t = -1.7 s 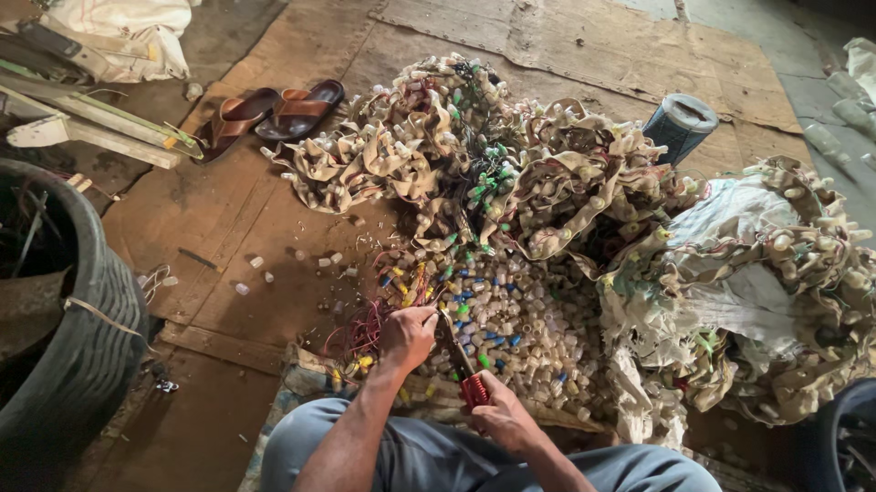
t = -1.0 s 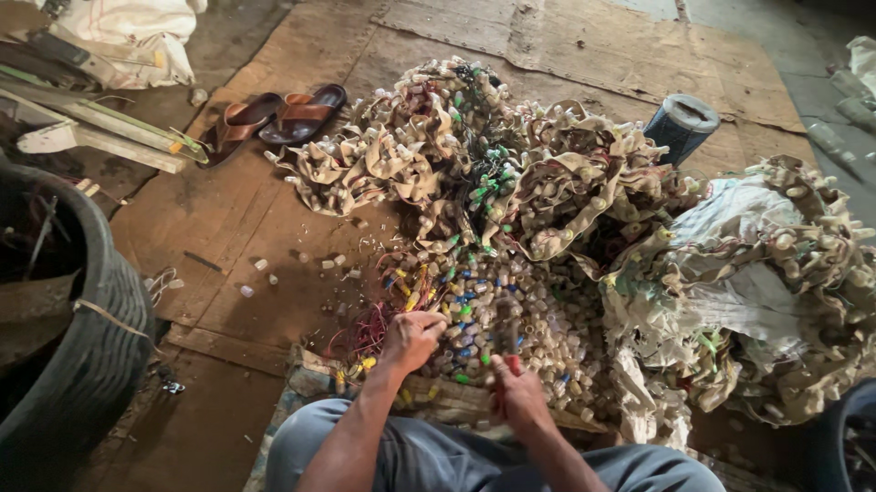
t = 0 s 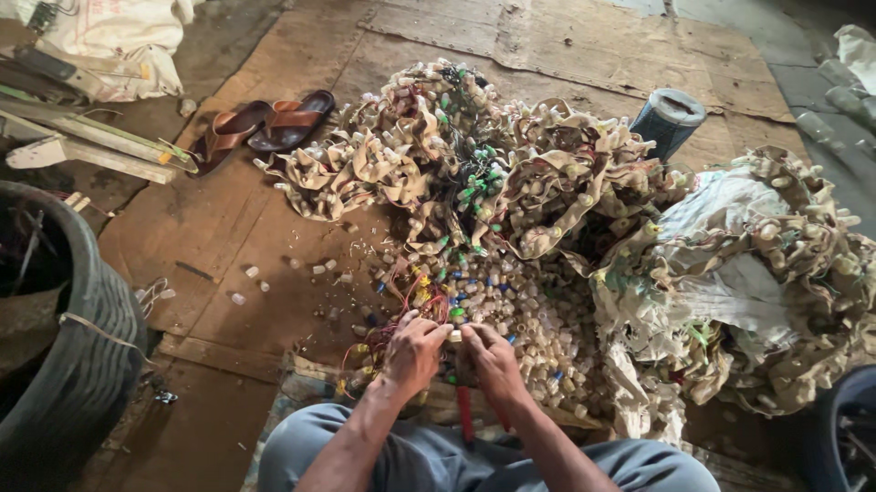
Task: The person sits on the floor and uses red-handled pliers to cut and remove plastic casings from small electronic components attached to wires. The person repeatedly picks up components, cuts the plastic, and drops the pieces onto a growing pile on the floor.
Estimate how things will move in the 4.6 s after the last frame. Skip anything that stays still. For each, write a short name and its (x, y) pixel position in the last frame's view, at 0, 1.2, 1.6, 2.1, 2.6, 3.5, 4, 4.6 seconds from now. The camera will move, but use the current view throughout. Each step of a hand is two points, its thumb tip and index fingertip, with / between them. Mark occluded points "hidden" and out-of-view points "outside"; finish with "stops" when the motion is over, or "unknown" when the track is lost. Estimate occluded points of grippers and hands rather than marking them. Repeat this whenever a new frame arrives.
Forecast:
red-handled pliers: (469, 399) (469, 399) (469, 399) (469, 399) (470, 382) (463, 362) stops
left hand: (437, 345)/(448, 329) (440, 337)/(448, 323) (442, 334)/(457, 321) (454, 324)/(455, 319) (445, 315)/(443, 314) (431, 311)/(433, 309) stops
right hand: (467, 333)/(460, 334) (483, 330)/(475, 320) (465, 324)/(460, 324) (470, 316)/(463, 322) (482, 398)/(488, 398) (472, 399)/(464, 378) (471, 394)/(466, 377) (462, 384)/(461, 367)

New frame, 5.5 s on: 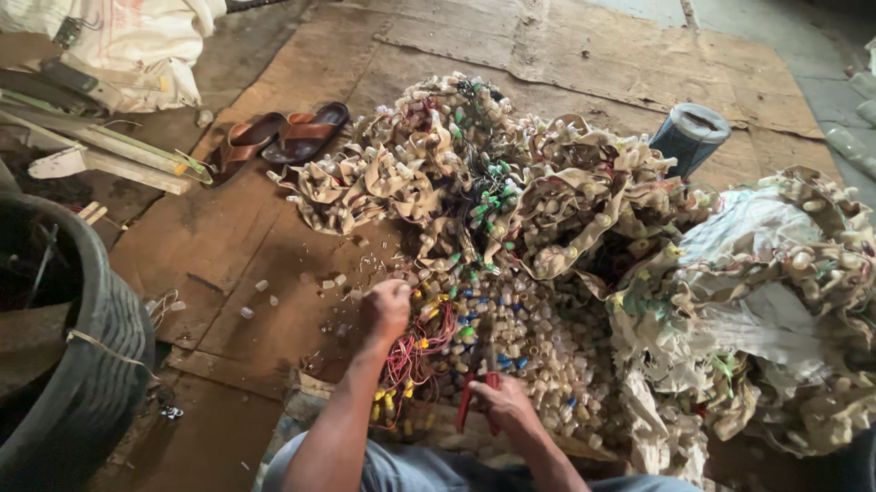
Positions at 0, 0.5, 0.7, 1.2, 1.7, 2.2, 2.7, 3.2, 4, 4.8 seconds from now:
red-handled pliers: (483, 370) (472, 392) (472, 392) (472, 392) (472, 392) (472, 392) (472, 392) (480, 380) (458, 368) (469, 366)
red wire string with yellow bulb sockets: (409, 355) (404, 357) (382, 359) (383, 361) (382, 361) (379, 361) (382, 359) (375, 357) stops
left hand: (405, 285)/(405, 282) (422, 290)/(427, 285) (452, 343)/(457, 337) (457, 347)/(457, 340) (455, 345)/(454, 340) (453, 346)/(450, 343) (462, 337)/(463, 333) (443, 319)/(443, 315) (425, 304)/(427, 303) (429, 310)/(435, 313)
right hand: (472, 382)/(470, 385) (478, 345)/(481, 337) (482, 334)/(469, 346) (475, 339)/(468, 335) (476, 349)/(475, 340) (482, 338)/(474, 341) (488, 336)/(481, 333) (484, 390)/(492, 396) (457, 400)/(458, 388) (460, 378)/(465, 389)

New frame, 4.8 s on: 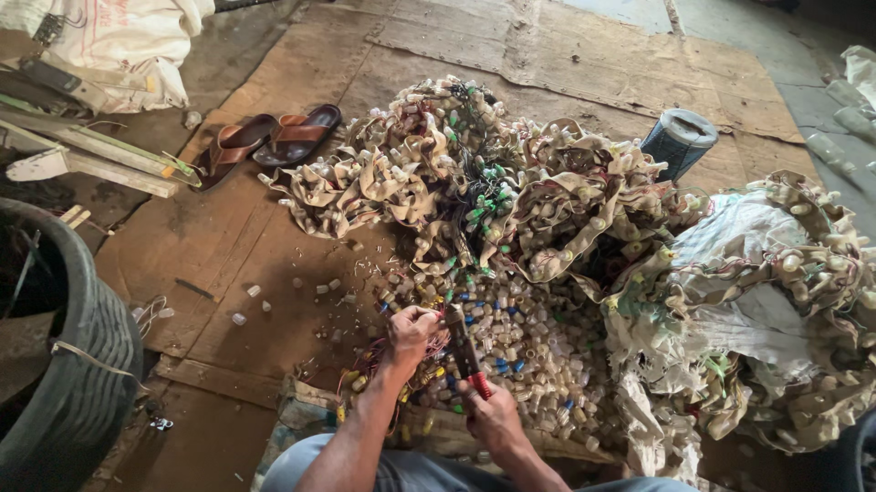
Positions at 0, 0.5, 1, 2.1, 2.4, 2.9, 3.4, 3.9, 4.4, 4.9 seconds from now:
red-handled pliers: (472, 370) (481, 361) (476, 363) (481, 386) (481, 386) (481, 386) (481, 386) (481, 386) (489, 380) (531, 342)
red wire string with yellow bulb sockets: (375, 364) (413, 351) (415, 344) (384, 371) (382, 371) (380, 370) (378, 369) (379, 372) (393, 367) (399, 369)
left hand: (430, 314)/(437, 317) (411, 281)/(409, 291) (422, 285)/(428, 290) (468, 348)/(466, 344) (469, 353)/(466, 351) (468, 348)/(465, 348) (456, 343)/(453, 339) (471, 342)/(470, 337) (449, 311)/(454, 313) (467, 317)/(468, 320)
right hand: (463, 382)/(467, 393) (478, 375)/(474, 374) (469, 377)/(467, 383) (491, 348)/(483, 340) (489, 351)/(482, 344) (501, 349)/(495, 340) (497, 341)/(487, 342) (495, 341)/(484, 343) (498, 352)/(503, 344) (479, 355)/(485, 337)

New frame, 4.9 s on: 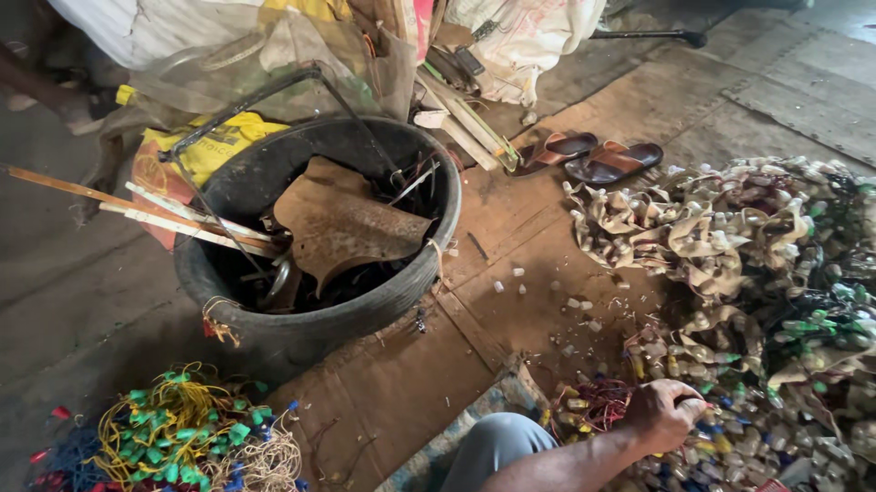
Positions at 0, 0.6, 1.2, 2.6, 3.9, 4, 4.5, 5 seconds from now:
red-handled pliers: (773, 485) outside outside outside outside stops
red wire string with yellow bulb sockets: (597, 403) (589, 400) (593, 397) (593, 393) (613, 397) (613, 397) (610, 398) (605, 393)
left hand: (704, 404)/(700, 408) (689, 396)/(696, 400) (694, 406)/(692, 404) (702, 423)/(698, 426) (709, 463)/(725, 463) (713, 462)/(723, 459) (714, 462)/(721, 455) (680, 443)/(702, 425)
right hand: (686, 452)/(701, 440) outside outside outside (740, 478)/(722, 483) outside/(744, 475) outside/(813, 478) (754, 482)/(746, 476)

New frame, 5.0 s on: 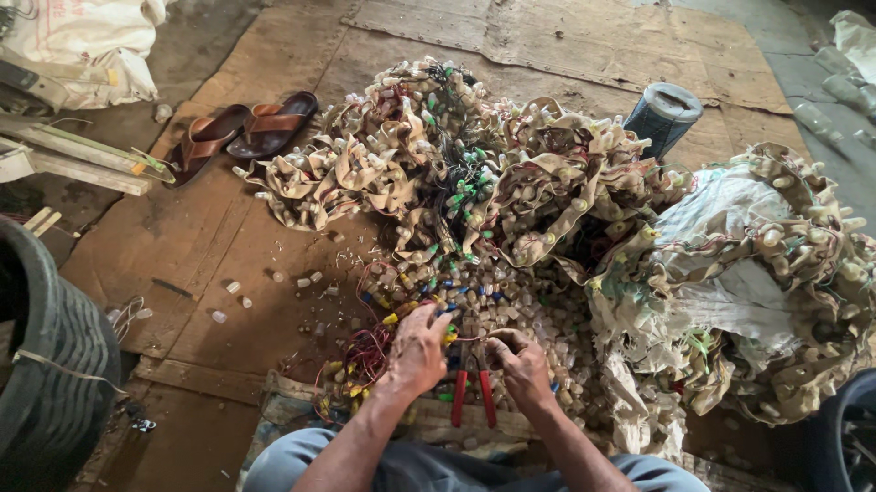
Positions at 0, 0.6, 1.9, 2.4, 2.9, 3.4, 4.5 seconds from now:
red-handled pliers: (472, 374) (467, 375) (461, 366) (461, 366) (467, 359) (480, 355) (484, 382)
left hand: (440, 350)/(445, 325) (451, 323)/(450, 320) (426, 307)/(423, 304) (428, 311)/(428, 309) (431, 308)/(430, 305) (416, 294)/(415, 290) (473, 353)/(476, 336)
right hand: (492, 341)/(488, 339) (476, 391)/(478, 388) (470, 403)/(461, 379) (466, 403)/(460, 379) (455, 373)/(462, 388) (480, 366)/(473, 366) (490, 337)/(481, 356)

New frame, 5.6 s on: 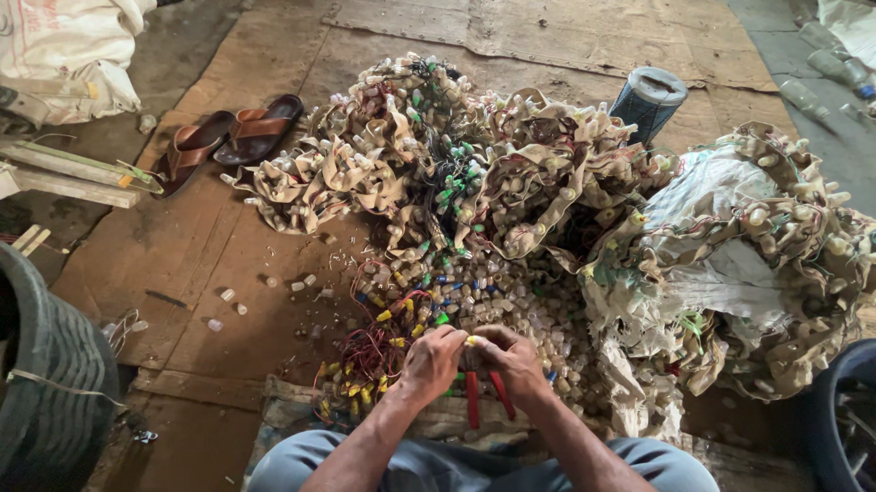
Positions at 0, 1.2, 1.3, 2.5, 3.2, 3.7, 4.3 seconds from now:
red-handled pliers: (480, 379) (479, 379) (479, 377) (461, 374) (490, 372) (479, 368) (475, 376)
red wire string with yellow bulb sockets: (372, 351) (369, 354) (368, 354) (362, 357) (363, 356) (354, 360) (360, 354)
left hand: (463, 345)/(464, 337) (454, 325)/(453, 324) (450, 321)/(448, 320) (433, 314)/(431, 314) (434, 311)/(434, 309) (409, 298)/(407, 292) (404, 326)/(401, 317)
right hand: (482, 343)/(476, 337) (487, 373)/(494, 371) (489, 388)/(498, 389) (466, 405)/(466, 386) (480, 354)/(475, 369) (472, 376)/(476, 388) (464, 389)/(482, 397)

